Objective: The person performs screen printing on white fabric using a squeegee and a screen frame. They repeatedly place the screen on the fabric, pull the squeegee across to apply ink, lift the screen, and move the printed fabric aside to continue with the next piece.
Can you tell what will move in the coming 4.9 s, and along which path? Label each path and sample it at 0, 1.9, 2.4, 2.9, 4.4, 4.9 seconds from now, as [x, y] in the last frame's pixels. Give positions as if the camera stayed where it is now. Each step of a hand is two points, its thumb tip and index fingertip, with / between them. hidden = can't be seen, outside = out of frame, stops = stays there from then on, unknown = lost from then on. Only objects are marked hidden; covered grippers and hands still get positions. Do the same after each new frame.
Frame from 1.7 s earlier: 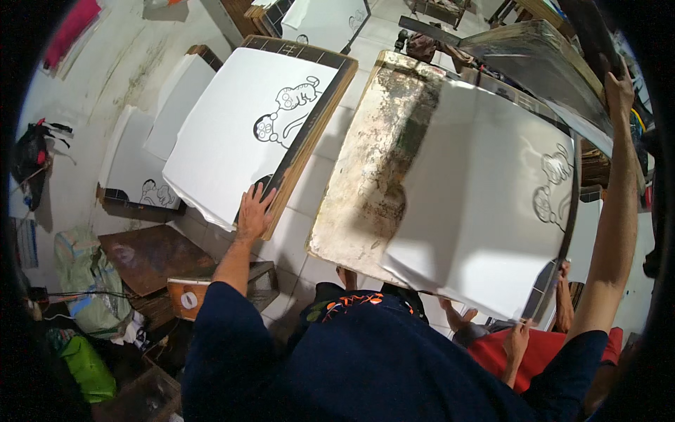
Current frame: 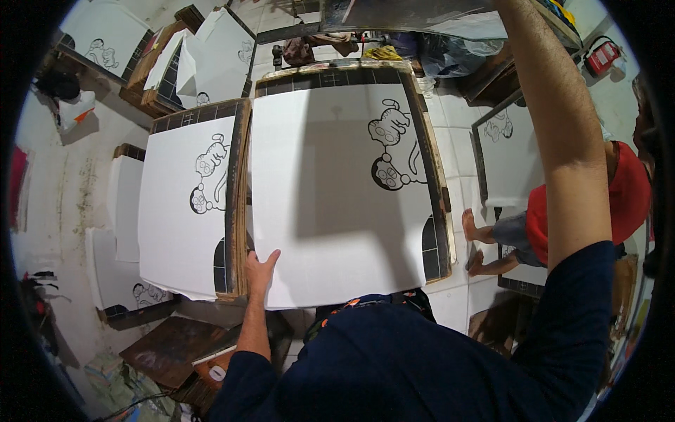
wooden screen printing frame: [432, 15] hidden hidden [438, 36] [402, 147] [402, 151]
squeegee: hidden hidden hidden hidden [374, 96] [383, 151]
board with white cartoon-printed fabric: [343, 188] [337, 176] [339, 173] [341, 177] [318, 187] [318, 187]
left hand: [279, 252]/[263, 258] [366, 87]/[341, 71] [436, 214]/[435, 186] [432, 201]/[431, 174] [361, 237]/[332, 210] [359, 233]/[331, 206]

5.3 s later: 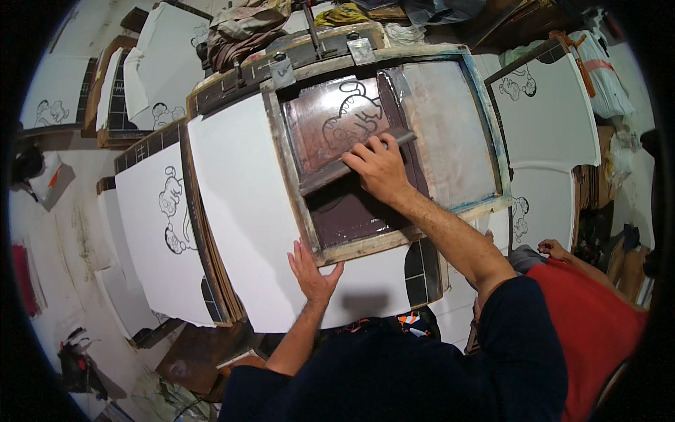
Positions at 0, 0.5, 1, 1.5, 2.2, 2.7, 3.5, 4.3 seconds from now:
squeegee: [356, 165] [352, 83] [390, 167] [373, 180] [340, 82] [340, 89] [351, 113] [381, 215]
right hand: [359, 162]/[348, 156] [354, 87]/[349, 74] [390, 167]/[391, 156] [371, 181]/[373, 165] [342, 85]/[334, 72] [348, 89]/[333, 77] [358, 122]/[346, 103] [384, 213]/[374, 198]

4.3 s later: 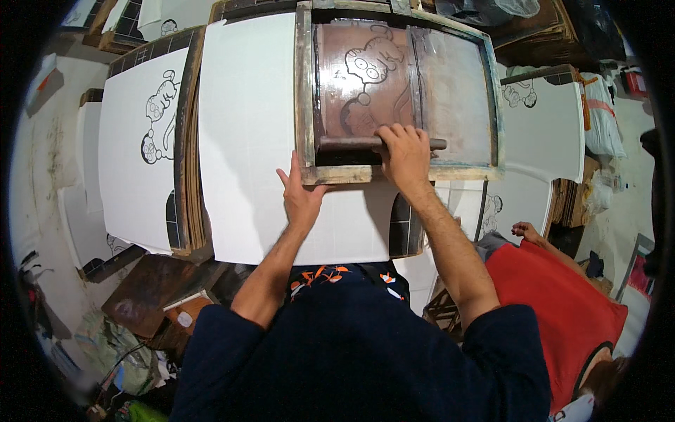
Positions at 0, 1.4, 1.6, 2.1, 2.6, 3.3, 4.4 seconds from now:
wooden screen printing frame: [399, 95] [400, 90] [406, 85] outside outside outside outside
squeegee: [381, 148] [388, 161] [393, 146] hidden hidden hidden hidden
board with white cartoon-printed fabric: [148, 142] [148, 142] [148, 142] [148, 142] [147, 142] [272, 140] [301, 134]
left hand: [328, 182]/[292, 149] [321, 185]/[291, 149] [326, 171]/[282, 128] [198, 195]/[183, 184] [201, 184]/[201, 153] [200, 216]/[193, 218] [222, 197]/[204, 196]
right hand: [383, 148]/[378, 128] [389, 173]/[387, 149] [409, 160]/[418, 127] unknown

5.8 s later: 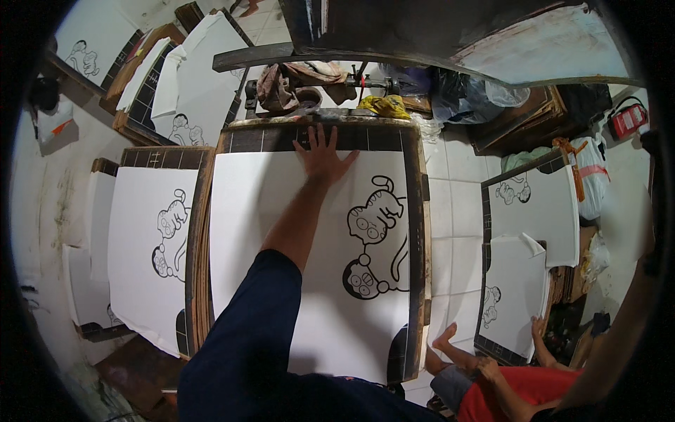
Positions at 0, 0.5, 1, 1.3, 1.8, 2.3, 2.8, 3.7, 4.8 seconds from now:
wooden screen printing frame: hidden hidden hidden [427, 285] [397, 242] [395, 242] [396, 239] [398, 244] [397, 246]
squeegee: hidden hidden hidden [405, 318] [384, 240] [371, 169] [377, 176] [377, 312] [371, 152]
board with white cartoon-printed fabric: [314, 245] [300, 268] stops
left hand: [357, 154]/[332, 127] [373, 204]/[369, 178] [397, 301]/[392, 265] [300, 328]/[333, 302] [331, 328]/[298, 305] [334, 332]/[303, 305] [336, 332]/[304, 306] [335, 324]/[303, 297] [333, 332]/[301, 303]

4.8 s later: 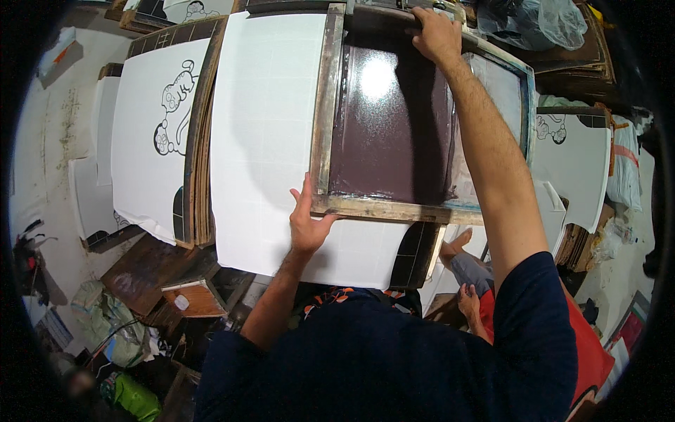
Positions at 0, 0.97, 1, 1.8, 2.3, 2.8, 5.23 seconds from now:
wooden screen printing frame: [424, 124] [519, 62] [515, 18] outside outside hidden hidden
board with white cartoon-printed fabric: [160, 132] [160, 132] [160, 132] [158, 136] [255, 164] [303, 143] [332, 125]
left hand: [338, 213]/[306, 172] [243, 140]/[213, 110] [226, 140]/[201, 119] [213, 192]/[215, 157] [366, 259]/[376, 232] [214, 209]/[204, 210] [387, 20]/outside

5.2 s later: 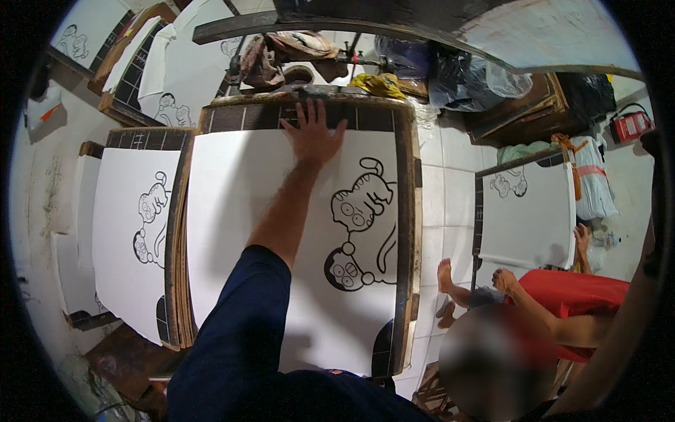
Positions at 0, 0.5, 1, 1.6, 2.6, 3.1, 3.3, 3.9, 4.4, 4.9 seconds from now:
wooden screen printing frame: hidden hidden [393, 241] [384, 232] [386, 230] [386, 233] [386, 233] [384, 232] [399, 296] [457, 71]
squeegee: hidden hidden [368, 302] [361, 155] [361, 300] [364, 296] [368, 262] [368, 247] [493, 246] hidden
board with white cartoon-printed fabric: [298, 234] [280, 261] stops
left hand: [341, 124]/[317, 100] [335, 225]/[309, 177] [293, 303]/[316, 299] [324, 325]/[281, 298] [317, 314]/[280, 288] [311, 317]/[279, 287] [310, 321]/[278, 292] [308, 321]/[278, 293] [319, 327]/[241, 275] [188, 316]/[175, 298]

